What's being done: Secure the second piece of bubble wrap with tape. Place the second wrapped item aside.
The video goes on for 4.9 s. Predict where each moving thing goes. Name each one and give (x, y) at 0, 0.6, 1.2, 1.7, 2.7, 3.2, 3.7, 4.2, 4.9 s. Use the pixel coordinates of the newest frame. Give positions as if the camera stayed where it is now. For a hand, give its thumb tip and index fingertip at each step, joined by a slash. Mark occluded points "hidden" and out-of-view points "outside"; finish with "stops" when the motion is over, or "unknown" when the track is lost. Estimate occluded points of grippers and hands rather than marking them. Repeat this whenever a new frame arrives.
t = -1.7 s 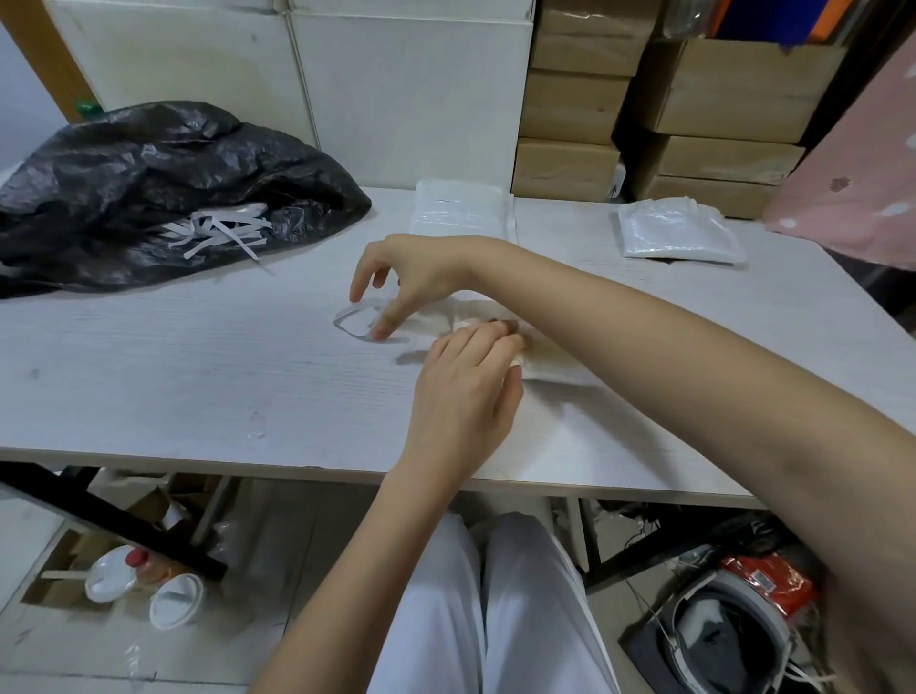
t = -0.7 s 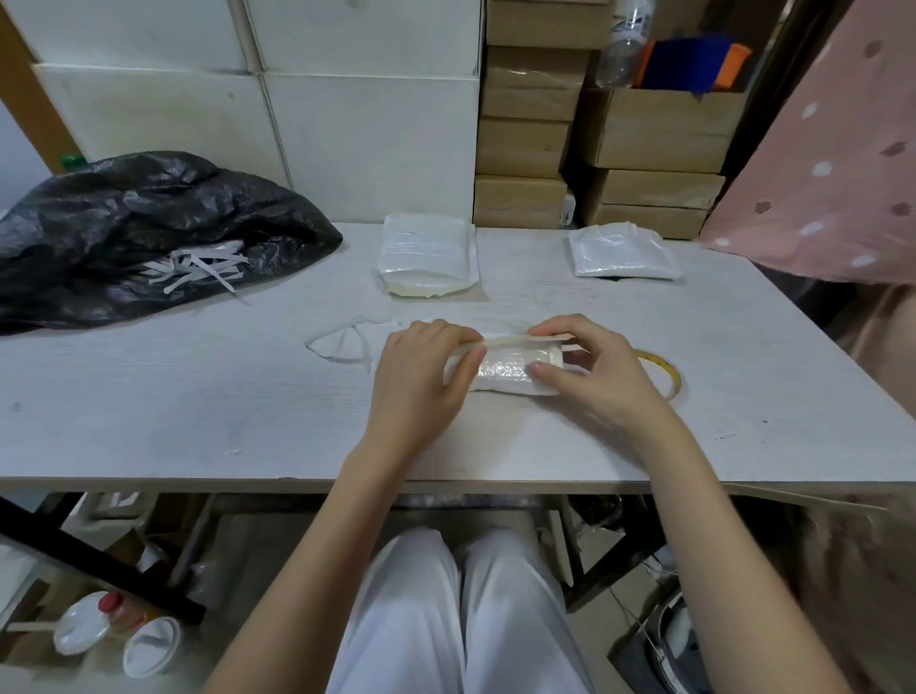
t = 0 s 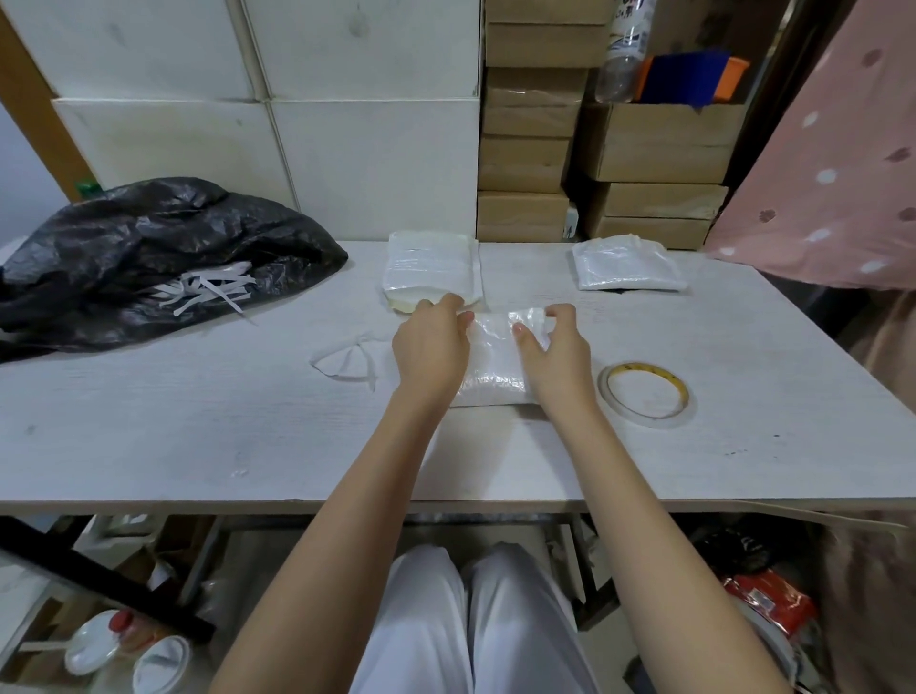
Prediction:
white bubble wrap package: (494, 359) (495, 368) (487, 369) (493, 345) (535, 249) (526, 257) stops
bubble wrap package with yellowish flap: (432, 269) (432, 269) (432, 269) (432, 269) (432, 269) (432, 269) (430, 276) (404, 264) (475, 344)
left hand: (458, 304)/(452, 303) (455, 329)/(447, 352) (470, 339)/(468, 313) (465, 327)/(443, 360) (510, 239)/(493, 257) (456, 214)/(445, 230) (416, 247)/(390, 261) (382, 253)/(370, 255) (442, 319)/(425, 328)
right hand: (521, 319)/(538, 312) (543, 313)/(548, 330) (510, 337)/(513, 317) (522, 327)/(530, 362) (560, 248)/(572, 253) (524, 209)/(536, 222) (460, 248)/(458, 247) (452, 239)/(459, 251) (512, 320)/(516, 327)

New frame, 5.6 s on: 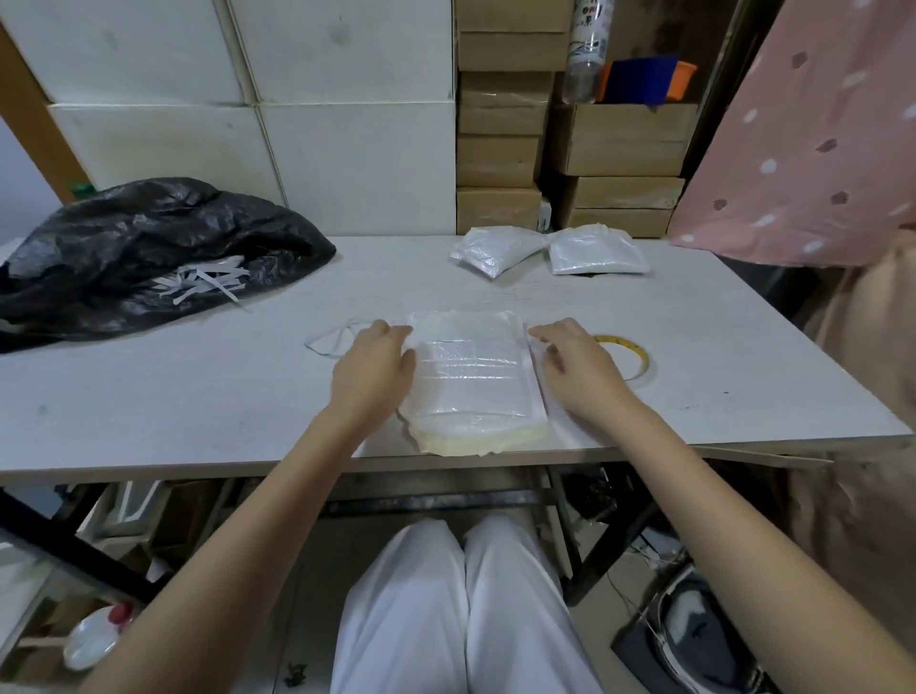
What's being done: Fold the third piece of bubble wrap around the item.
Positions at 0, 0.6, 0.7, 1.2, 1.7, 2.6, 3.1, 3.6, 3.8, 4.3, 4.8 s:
bubble wrap package with yellowish flap: (469, 381) (470, 346) (468, 335) (472, 327) (470, 333) (466, 340) (467, 341) (471, 334) (472, 337) (469, 341) (466, 345)
left hand: (405, 350)/(406, 328) (430, 371)/(426, 380) (428, 344)/(414, 368) (431, 317)/(417, 289) (414, 325)/(406, 301) (486, 367)/(462, 321) (491, 377)/(464, 319) (489, 357)/(465, 329) (455, 333)/(451, 271) (441, 355)/(429, 317) (432, 389)/(441, 361)
right hand: (549, 353)/(532, 332) (513, 369)/(510, 370) (510, 349)/(511, 354) (513, 331)/(518, 292) (515, 329)/(541, 315) (476, 355)/(479, 314) (486, 377)/(471, 330) (468, 347)/(477, 308) (471, 347)/(476, 294) (476, 331)/(483, 287) (513, 361)/(510, 360)

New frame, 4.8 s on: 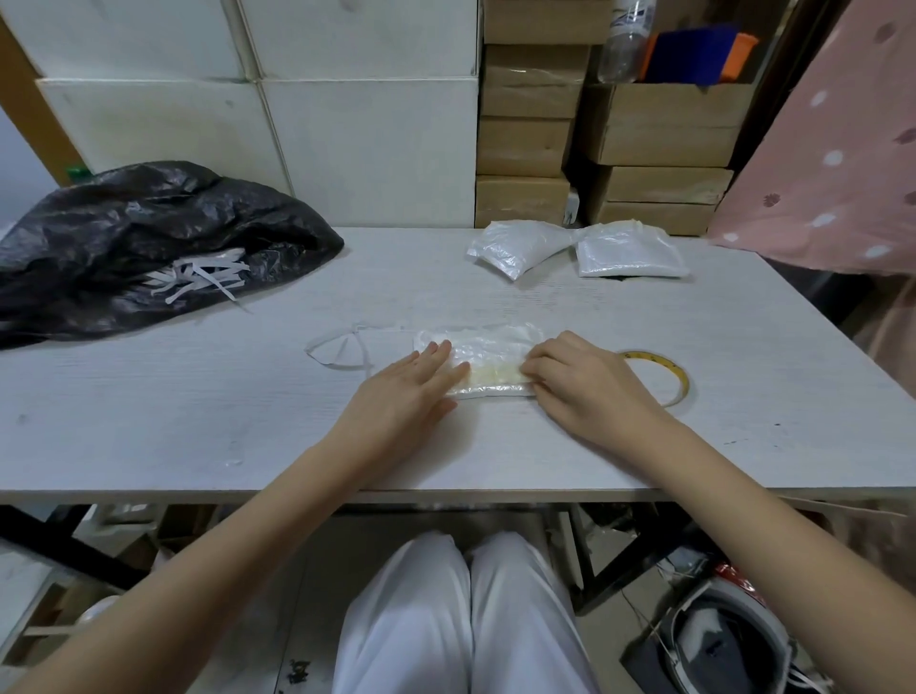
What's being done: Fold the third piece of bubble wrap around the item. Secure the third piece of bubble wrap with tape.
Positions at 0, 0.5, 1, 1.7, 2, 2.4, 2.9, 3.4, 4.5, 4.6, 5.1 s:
tape roll with yellow core: (648, 379) (648, 379) (648, 379) (648, 379) (648, 379) (635, 350) (524, 305) (508, 339) (503, 345) stops
left hand: (443, 407)/(454, 376) (450, 399)/(462, 381) (435, 349)/(427, 286) (448, 375)/(458, 368) (450, 378)/(452, 347) (450, 387)/(467, 372) (448, 377)/(470, 360) (464, 338)/(466, 307) (466, 342)/(463, 323) (461, 342)/(459, 324) (465, 350)/(461, 332)
right hand: (535, 382)/(531, 378) (506, 362)/(501, 323) (480, 393)/(494, 336) (565, 330)/(551, 311) (642, 411)/(661, 328) (624, 389)/(646, 325) (537, 341)/(534, 294) (494, 369)/(522, 304) (475, 378)/(531, 304) (473, 382)/(530, 305) (474, 391)/(527, 315)

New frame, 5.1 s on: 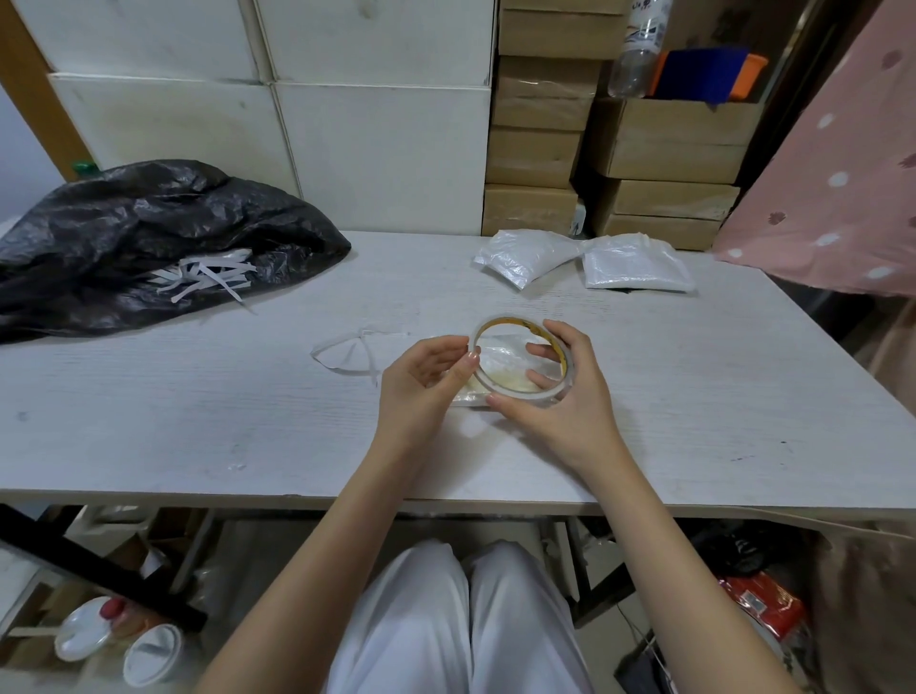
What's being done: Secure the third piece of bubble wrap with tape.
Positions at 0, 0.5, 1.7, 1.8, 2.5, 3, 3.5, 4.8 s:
bubble wrap package with yellowish flap: (497, 371) (497, 371) (497, 371) (497, 371) (497, 371) (497, 371) (456, 374) (462, 375)
tape roll with yellow core: (520, 359) (520, 359) (515, 362) (516, 361) (551, 355) (551, 348) (528, 356) (541, 357)
left hand: (475, 359)/(470, 341) (476, 358)/(467, 336) (472, 359)/(460, 331) (474, 360)/(466, 331) (457, 360)/(455, 360) (440, 354)/(442, 363) (426, 378)/(424, 383) (419, 391)/(452, 376)
right hand: (483, 401)/(537, 326) (487, 403)/(535, 326) (486, 410)/(526, 326) (485, 409)/(529, 328) (511, 378)/(559, 332) (491, 354)/(578, 311) (482, 373)/(560, 305) (489, 373)/(569, 315)

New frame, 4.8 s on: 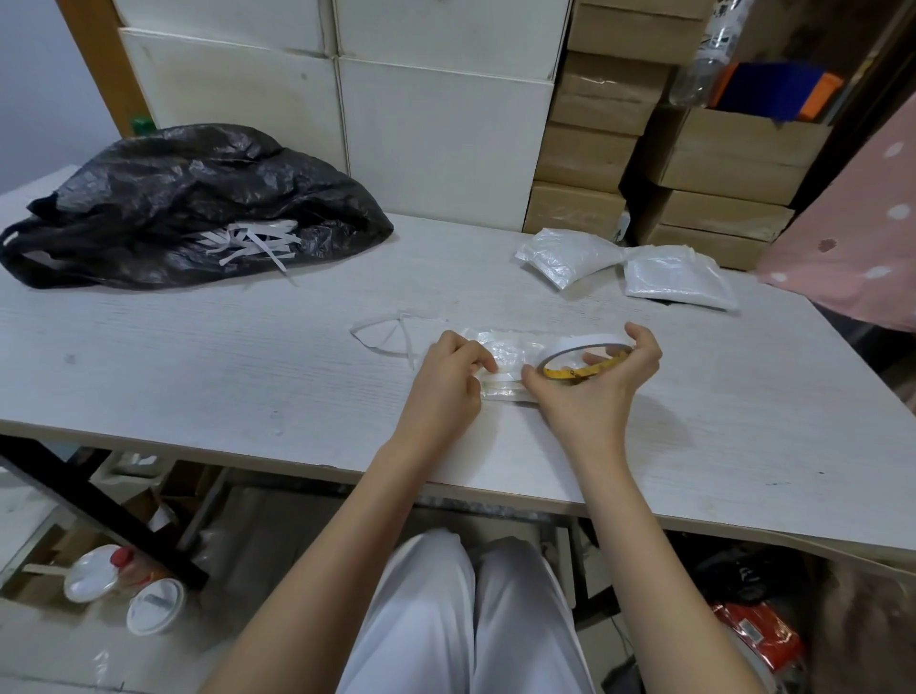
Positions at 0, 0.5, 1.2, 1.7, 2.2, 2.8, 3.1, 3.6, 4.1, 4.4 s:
bubble wrap package with yellowish flap: (511, 366) (512, 365) (515, 366) (519, 365) (535, 366) (536, 365) (537, 366) (544, 365) stops
tape roll with yellow core: (584, 358) (571, 337) (609, 360) (576, 345) (639, 360) (655, 358) (650, 368) (663, 372) (655, 376) (668, 388)
left hand: (455, 378)/(489, 368) (460, 381)/(501, 388) (469, 376)/(509, 384) (501, 389)/(513, 392) (487, 406)/(510, 391) (543, 400)/(561, 373) (547, 403)/(559, 382) (560, 398)/(574, 373) (575, 403)/(592, 376) (574, 410)/(590, 377)
right hand: (528, 368)/(616, 320) (510, 345)/(610, 297) (549, 378)/(648, 321) (527, 373)/(615, 299) (574, 372)/(677, 327) (593, 369)/(696, 323) (590, 373)/(689, 338) (605, 364)/(695, 342) (596, 380)/(688, 345) (624, 394)/(685, 374)

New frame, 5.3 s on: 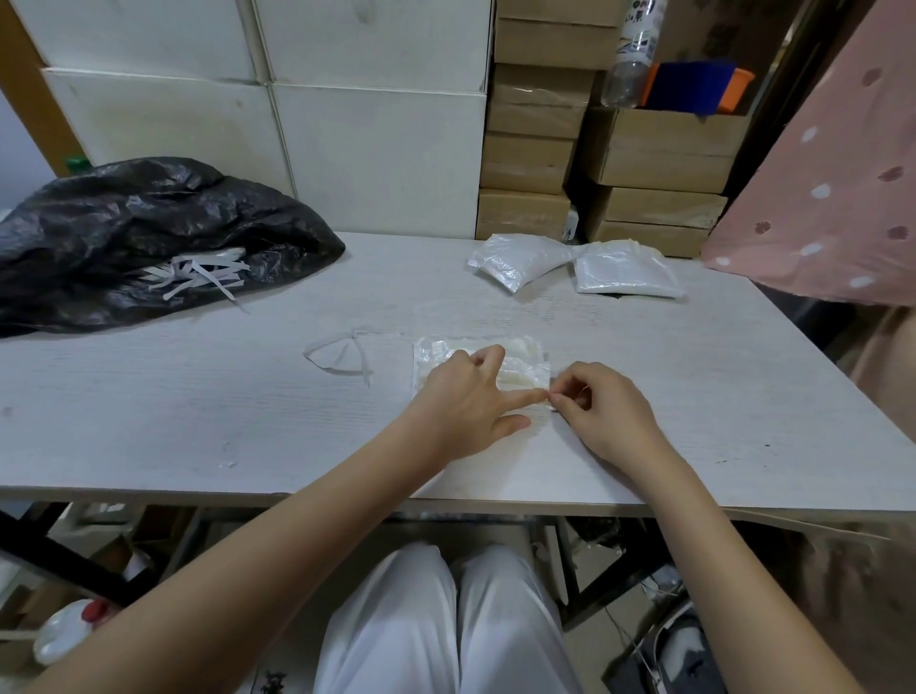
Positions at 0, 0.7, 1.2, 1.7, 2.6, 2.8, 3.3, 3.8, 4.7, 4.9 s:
tape roll with yellow core: (594, 389) (605, 385) (635, 392) (627, 394) stops
left hand: (533, 418)/(548, 393) (515, 422)/(543, 391) (454, 383)/(525, 376) (461, 371)/(450, 352) (417, 380)/(414, 372) (419, 380)/(405, 375) (417, 382)/(381, 384) stops
right hand: (551, 397)/(552, 398) (585, 395)/(583, 379) (583, 373)/(595, 373) (503, 377)/(501, 377) (428, 380)/(423, 373) (423, 375)/(421, 377) (424, 379)/(434, 379) (431, 378)/(436, 384) (434, 377)/(436, 382) (436, 370)/(440, 378)

